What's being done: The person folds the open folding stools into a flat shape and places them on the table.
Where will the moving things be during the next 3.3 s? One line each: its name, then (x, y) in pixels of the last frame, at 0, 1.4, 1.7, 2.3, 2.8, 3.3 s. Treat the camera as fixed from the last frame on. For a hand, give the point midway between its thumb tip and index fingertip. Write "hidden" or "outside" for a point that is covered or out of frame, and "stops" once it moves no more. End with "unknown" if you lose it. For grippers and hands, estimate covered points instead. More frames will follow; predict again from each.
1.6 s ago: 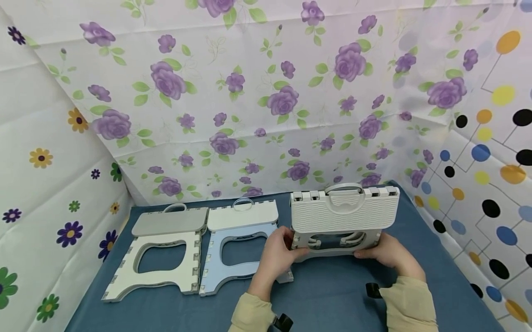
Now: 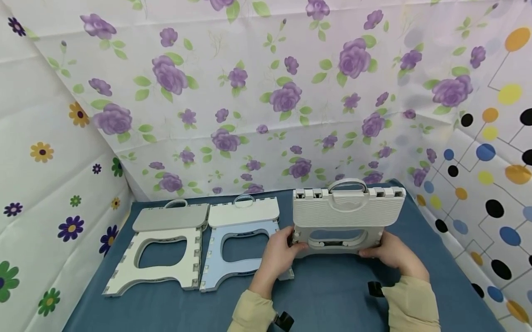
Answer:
grey folding stool with white seat: (343, 227) (332, 230) stops
left hand: (302, 236) (301, 244) (306, 245) (304, 236) (302, 235) (268, 218)
right hand: (356, 240) (366, 238) (366, 237) (364, 232) (360, 229) (357, 208)

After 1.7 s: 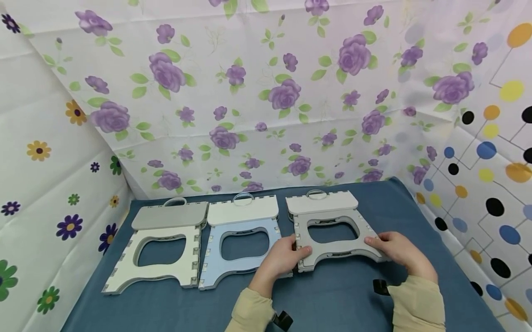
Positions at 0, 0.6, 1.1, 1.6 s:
left hand: (305, 243) (303, 235) (301, 233) (267, 216)
right hand: (365, 235) (363, 230) (360, 227) (356, 206)

